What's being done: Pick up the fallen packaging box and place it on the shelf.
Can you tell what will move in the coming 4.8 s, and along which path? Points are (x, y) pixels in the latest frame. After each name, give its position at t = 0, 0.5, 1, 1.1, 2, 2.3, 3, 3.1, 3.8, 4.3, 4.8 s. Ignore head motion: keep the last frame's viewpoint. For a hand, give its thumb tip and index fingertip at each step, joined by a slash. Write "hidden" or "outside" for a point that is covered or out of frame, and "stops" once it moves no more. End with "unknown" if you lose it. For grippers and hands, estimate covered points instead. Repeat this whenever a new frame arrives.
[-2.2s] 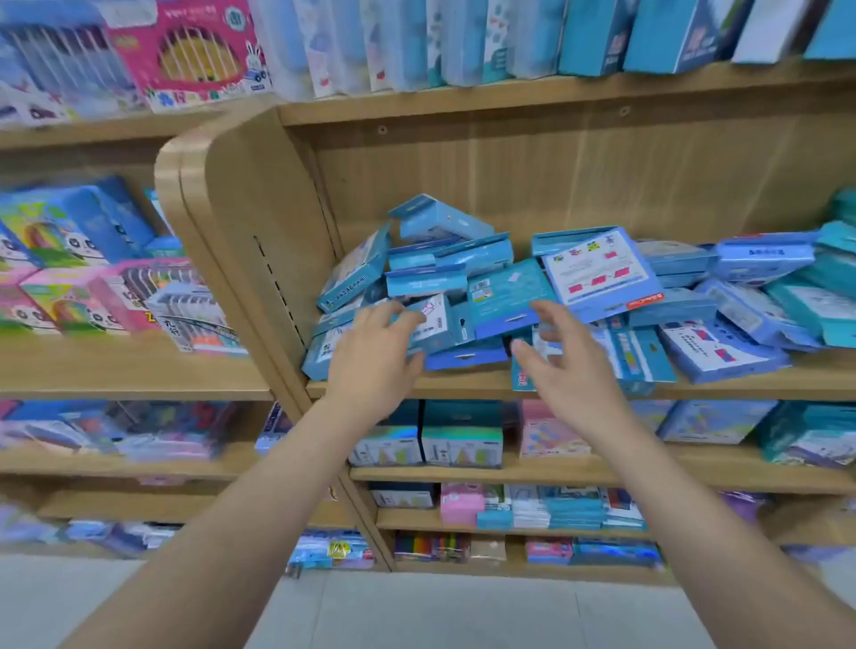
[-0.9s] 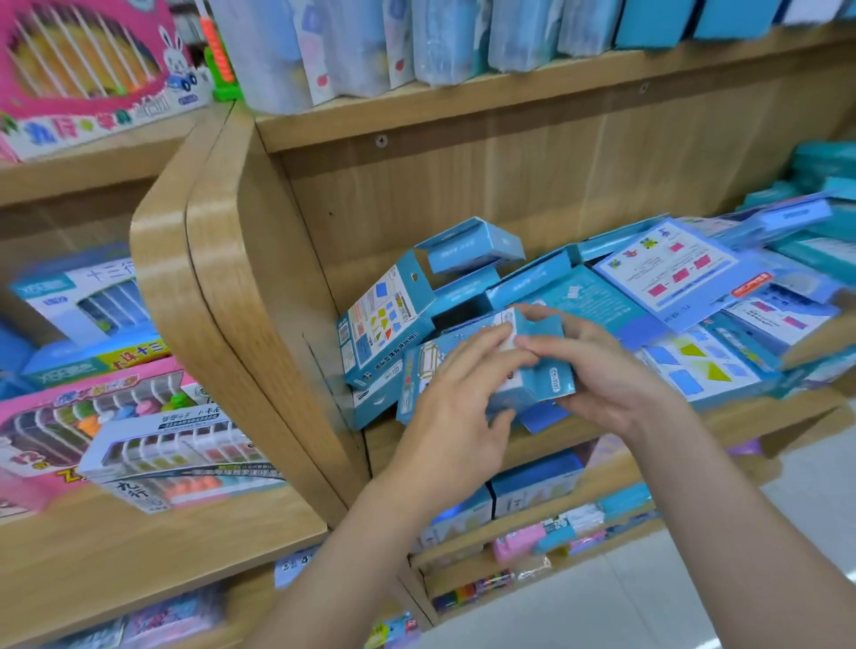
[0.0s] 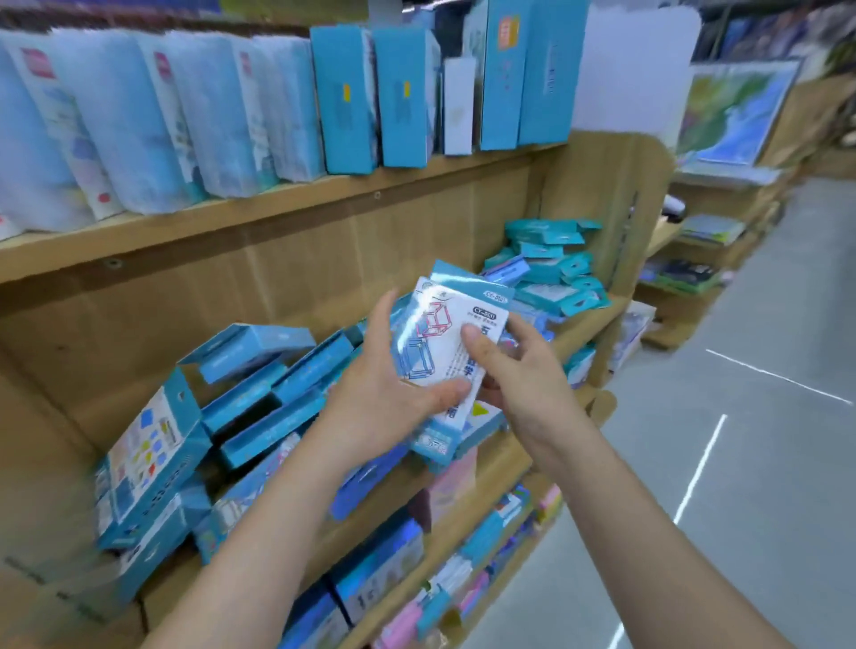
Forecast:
blue box with wireframe solids: (447, 359) (513, 267) (499, 263) (487, 265) (527, 267) (537, 281) (556, 298) (558, 296) (555, 276) (549, 277) hidden
teal box with white sketch label and red 5: hidden hidden (395, 307) (388, 305) (423, 257) (425, 281) (421, 289) (421, 289) (421, 289) (421, 289) hidden
teal box with yellow and blue shapes: (150, 442) (150, 442) (150, 442) (150, 442) (150, 442) (150, 442) (150, 442) (150, 442) (150, 442) (150, 442) (151, 466)
blue box with wireframe solids: (160, 538) (160, 538) (160, 538) (160, 538) (160, 538) (160, 538) (160, 538) (160, 538) (160, 538) (160, 538) (179, 516)
left hand: (475, 387)/(411, 293) (438, 281)/(433, 250) (383, 318)/(383, 297) (370, 310)/(372, 305) (388, 254)/(394, 232) (400, 275)/(396, 267) (538, 332)/(535, 300) (561, 340)/(537, 299) (534, 300)/(524, 280) (385, 380)/(387, 373) (177, 556)/(140, 517)
right hand: (464, 327)/(464, 313) (518, 280)/(525, 252) (513, 258)/(506, 251) (498, 263)/(489, 262) (542, 267)/(545, 259) (547, 291)/(548, 278) (543, 320)/(550, 331) (545, 317)/(542, 331) (561, 303)/(550, 295) (440, 340)/(402, 309) (207, 422)/(123, 434)

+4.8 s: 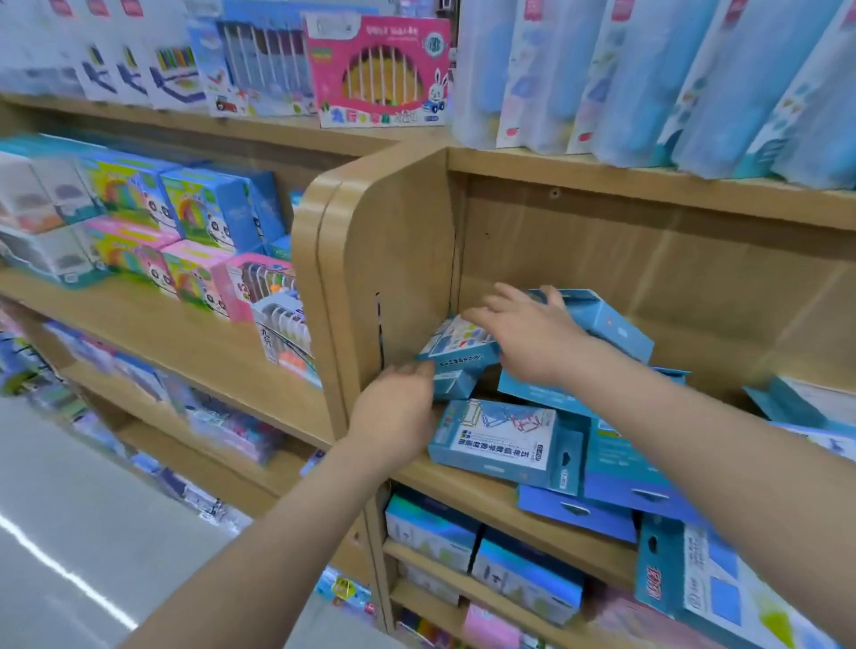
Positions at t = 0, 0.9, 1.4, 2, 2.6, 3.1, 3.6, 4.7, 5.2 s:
teal box with yellow and blue shapes: (461, 341) (519, 293) (548, 294) (501, 303) (509, 312) stops
blue box with wireframe solids: (449, 384) (475, 350) (482, 338) (481, 342) (473, 344) (458, 334) stops
Deli box with green disc in window: (546, 365) (546, 365) (546, 365) (546, 365) (518, 361) (591, 320) (691, 348) (678, 343) (678, 343)
Deli box with green disc in window: (542, 392) (542, 392) (542, 392) (542, 392) (542, 392) (546, 396) (541, 375) outside (852, 362)
left hand: (425, 402)/(432, 363) (448, 360)/(463, 337) (476, 310)/(505, 290) (483, 332)/(500, 278) (471, 322)/(495, 273) (531, 395)/(538, 333) (518, 358)/(540, 338) outside outside
right hand: (505, 345)/(463, 310) (538, 255)/(544, 262) (556, 245)/(558, 247) (516, 296)/(506, 249) (543, 361)/(519, 327) (617, 308)/(611, 266) (714, 321)/(694, 278) outside outside

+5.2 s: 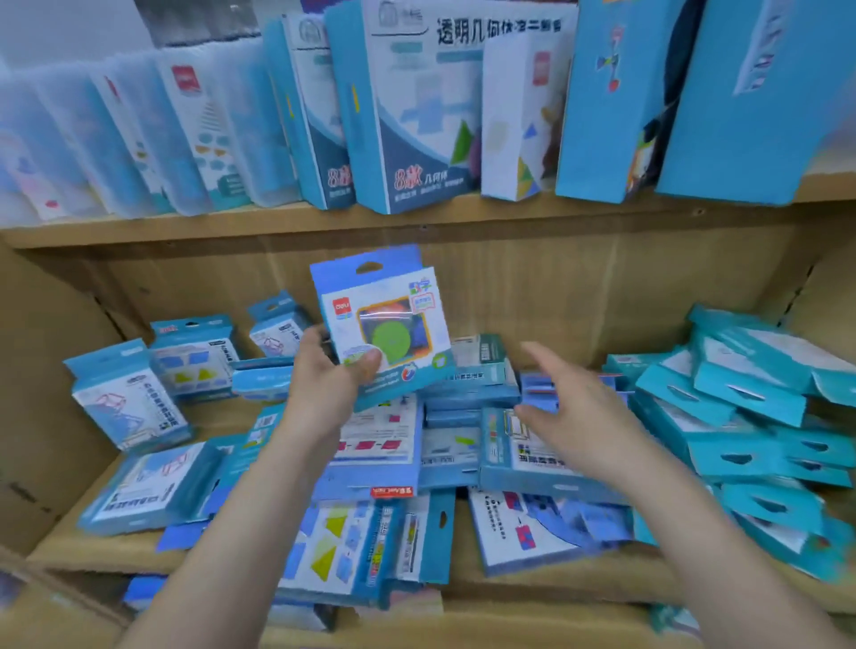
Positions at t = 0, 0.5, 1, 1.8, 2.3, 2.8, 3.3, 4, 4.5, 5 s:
teal box with white sketch label and red 5: (475, 352) (450, 357) (431, 361) (506, 326) (480, 348) (561, 302) (544, 307) (650, 280) stops
Deli box with green disc in window: (384, 325) (340, 347) (345, 358) (396, 337) (384, 341) (433, 321) (449, 321) (459, 307) stops
long teal box with window: hidden hidden hidden hidden hidden hidden hidden (738, 370) (733, 372) (605, 325)
long teal box with window: hidden hidden hidden hidden hidden hidden hidden (791, 347) (805, 318) (804, 308)
left hand: (375, 352)/(355, 327) (338, 380)/(319, 348) (334, 386)/(313, 350) (369, 355)/(342, 299) (367, 362)/(351, 324) (403, 337)/(389, 310) (433, 309)/(394, 341) (673, 384)/(690, 361) (760, 419)/(746, 353) (631, 291)/(633, 336)
right hand: (511, 401)/(514, 337) (450, 389)/(459, 329) (459, 348)/(429, 328) (525, 365)/(551, 344) (495, 365)/(500, 357) (571, 331)/(579, 312) (552, 339)/(573, 326) (742, 411)/(772, 332) (851, 348)/outside outside

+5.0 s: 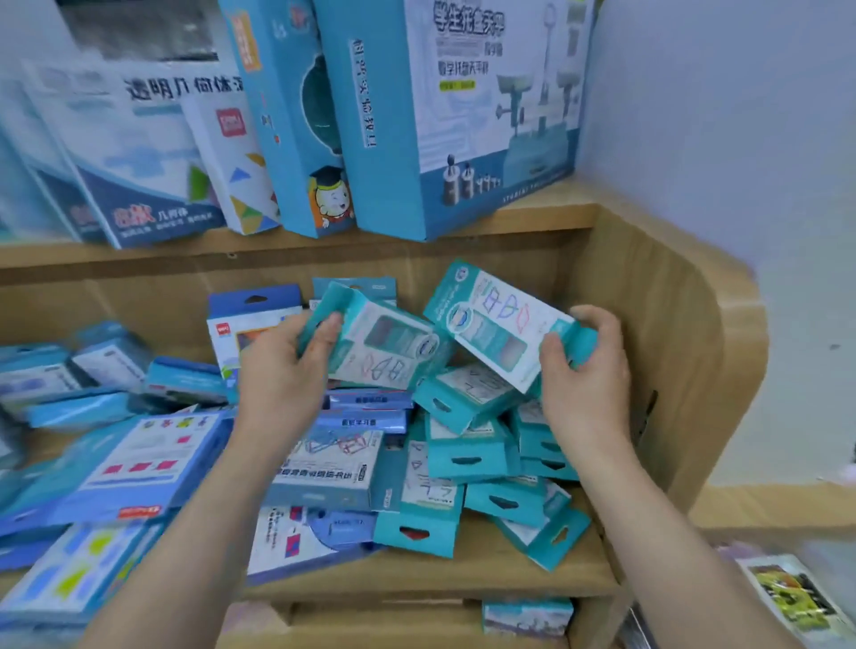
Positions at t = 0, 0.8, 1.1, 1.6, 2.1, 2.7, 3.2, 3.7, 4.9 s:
long teal box with window: (377, 344) (294, 338) (256, 355) (289, 390) stops
long teal box with window: (506, 325) (397, 373) (328, 406) (322, 406) (296, 397) (205, 405) (165, 442) (152, 461) (152, 461)
long teal box with window: (471, 391) (471, 391) (471, 391) (471, 391) (487, 377) (341, 341) (282, 366) (207, 385) (195, 406)
long teal box with window: hidden hidden hidden hidden hidden hidden (463, 417) (463, 417) (451, 403)
bunch of long teal boxes: hidden (552, 419) (552, 419) (552, 419) (552, 419) (552, 419) (552, 419) (552, 419) (534, 399)
left hand: (331, 316)/(328, 356) (239, 283)/(240, 302) (221, 328)/(197, 322) (304, 439)/(350, 364) (278, 450)/(296, 361) (186, 443)/(219, 358) (116, 427)/(156, 406) (107, 397)/(101, 360) (472, 491)/(470, 406)
right hand: (548, 328)/(565, 306) (424, 426)/(442, 415) (370, 430)/(383, 422) (365, 414)/(353, 387) (409, 414)/(413, 374) (370, 348)/(382, 296) (306, 364)/(327, 326) (231, 426)/(264, 350) (441, 439)/(473, 372)

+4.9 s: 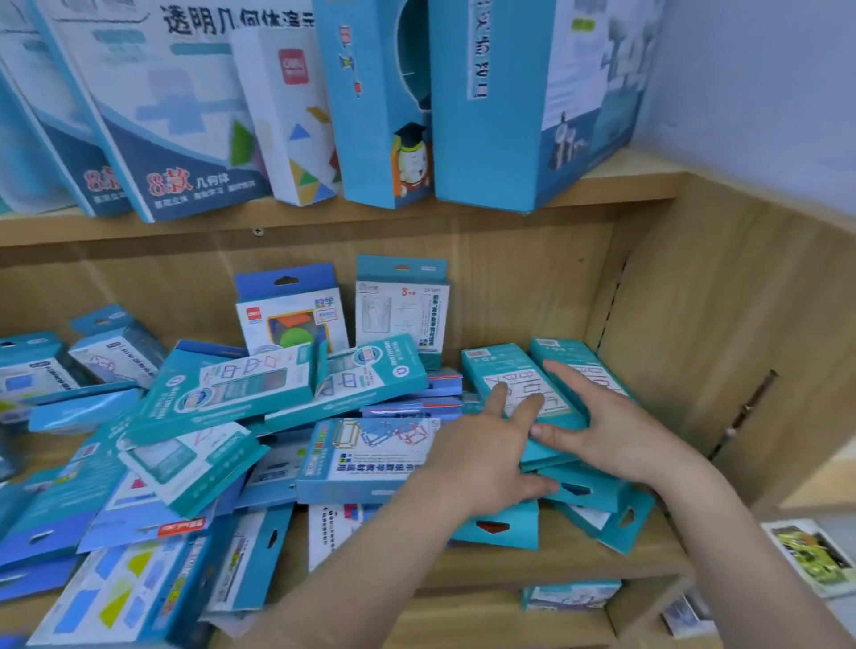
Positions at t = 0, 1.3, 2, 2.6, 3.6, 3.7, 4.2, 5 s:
long teal box with window: (515, 388) (513, 331) (218, 308) (135, 330) hidden hidden hidden hidden
long teal box with window: (542, 452) (495, 308) (204, 353) (109, 376) outside stops
bunch of long teal boxes: (588, 381) (592, 381) (492, 315) (279, 356) (253, 340) (253, 339) (243, 346) (225, 356)
left hand: (555, 480)/(541, 392) (508, 340)/(481, 314) (135, 321)/(130, 335) (63, 344)/(13, 323) (95, 408)/(131, 371) (101, 406)/(133, 371) (122, 375)/(118, 345) (109, 396)/(130, 371)
right hand: (522, 429)/(541, 356) (580, 432)/(560, 373) (503, 332)/(529, 300) (262, 340)/(290, 313) (198, 394)/(222, 307) (200, 392)/(222, 302) (221, 398)/(225, 314) (222, 408)/(237, 354)

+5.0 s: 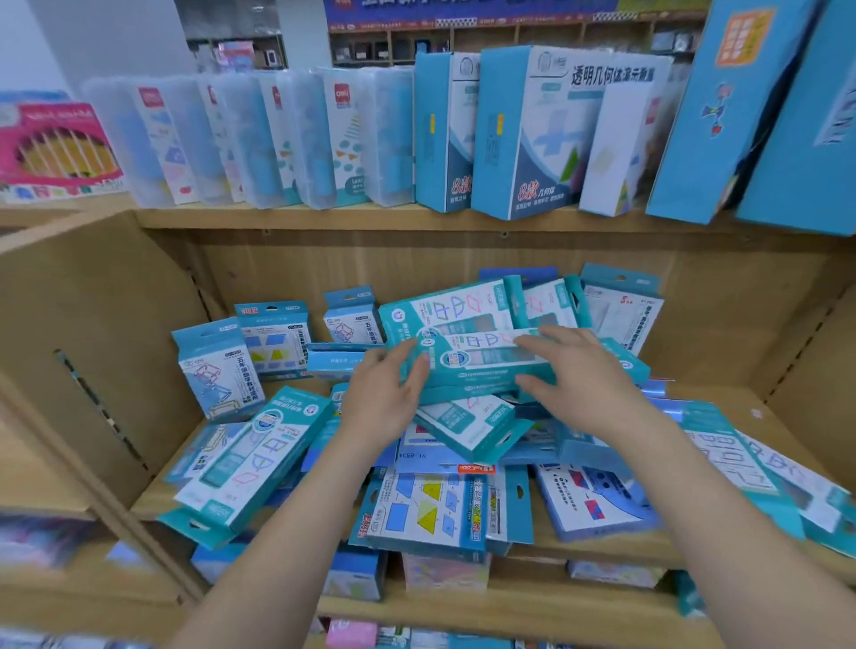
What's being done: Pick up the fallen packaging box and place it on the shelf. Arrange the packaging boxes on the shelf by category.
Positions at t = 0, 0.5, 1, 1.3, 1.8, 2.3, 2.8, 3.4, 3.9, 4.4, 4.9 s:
long teal box with window: hidden outside outside outside outside outside (213, 625) (278, 424) (267, 389) (253, 388) (253, 388)
long teal box with window: (251, 462) (251, 462) (251, 462) (251, 462) (251, 462) (251, 462) (251, 462) (251, 462) (272, 408) (264, 409) (264, 409)
left hand: (422, 353)/(414, 337) (280, 575)/(315, 562) outside outside outside outside outside (219, 459)/(218, 433) (195, 451)/(204, 399) (270, 432)/(313, 420) (665, 487)/(679, 469)
right hand: (516, 372)/(515, 332) (420, 556)/(400, 535) outside outside outside outside outside (229, 472)/(244, 431) (209, 434)/(236, 384) (334, 387)/(314, 376) (702, 487)/(691, 416)

